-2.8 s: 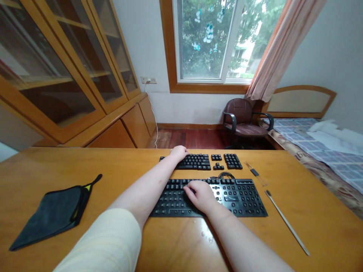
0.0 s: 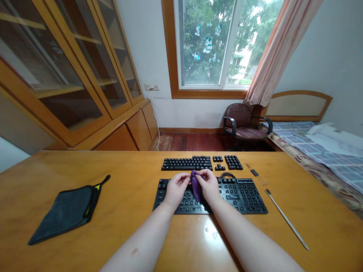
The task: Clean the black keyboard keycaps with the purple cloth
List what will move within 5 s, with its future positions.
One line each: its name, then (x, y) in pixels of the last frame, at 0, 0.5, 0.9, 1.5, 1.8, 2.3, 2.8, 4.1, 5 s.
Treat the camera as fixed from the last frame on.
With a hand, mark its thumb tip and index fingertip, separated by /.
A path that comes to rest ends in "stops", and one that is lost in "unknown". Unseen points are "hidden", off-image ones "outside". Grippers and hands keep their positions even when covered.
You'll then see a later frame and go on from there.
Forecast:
purple cloth: (196, 186) (193, 186) (192, 187) (191, 190) (188, 189) (188, 188) (190, 187) stops
right hand: (197, 174)/(200, 175) (194, 178)/(192, 172) (193, 179)/(191, 172) (194, 179)/(192, 178) (191, 181)/(189, 174) (192, 179)/(192, 177) (193, 179)/(192, 179) (195, 175)/(194, 171) (194, 177)/(191, 176)

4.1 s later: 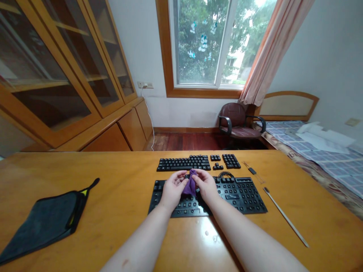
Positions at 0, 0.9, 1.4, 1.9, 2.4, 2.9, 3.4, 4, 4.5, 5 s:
purple cloth: (191, 184) (189, 186) (190, 186) (191, 183) (193, 186) (195, 186) (201, 193) hidden hidden hidden
black keycap: (188, 173) hidden hidden hidden (189, 180) (189, 179) (186, 177) (188, 182) (192, 181) (194, 185)
left hand: (188, 179)/(186, 173) (188, 179)/(189, 176) (189, 179)/(188, 176) (187, 183)/(188, 177) (189, 183)/(182, 170) (190, 183)/(185, 176) (184, 179)/(184, 174) (185, 182)/(186, 173) (180, 176)/(184, 169) (182, 179)/(186, 178)
right hand: (193, 176)/(191, 172) (192, 178)/(189, 177) (193, 179)/(188, 178) (192, 179)/(190, 173) (193, 179)/(191, 171) (198, 179)/(195, 173) (197, 180)/(194, 195) (191, 186)/(189, 175) (193, 181)/(193, 176) (194, 188)/(195, 184)

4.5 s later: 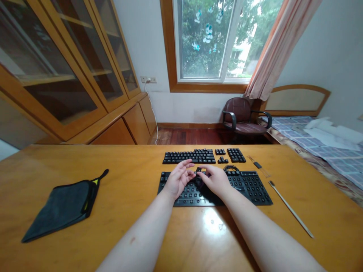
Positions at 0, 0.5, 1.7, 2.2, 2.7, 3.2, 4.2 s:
left hand: (186, 167)/(190, 161) (188, 171)/(192, 170) (193, 173)/(195, 173) (194, 176)/(196, 175) (196, 178)/(197, 176) (196, 177)/(197, 172) (195, 147)/(196, 147)
right hand: (199, 173)/(199, 168) (200, 180)/(200, 176) (200, 177)/(200, 175) (200, 179)/(199, 177) (200, 179)/(200, 179) (199, 179)/(199, 179) (206, 176)/(200, 178)

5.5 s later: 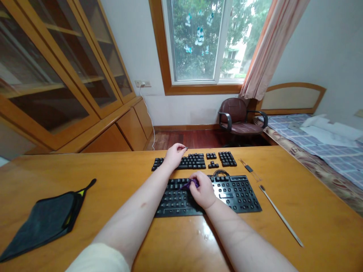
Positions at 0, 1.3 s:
black keycap: (187, 149) (185, 175)
left hand: (186, 150)/(185, 149) (184, 178)/(184, 176)
right hand: (193, 182)/(190, 180) (195, 170)/(192, 171)

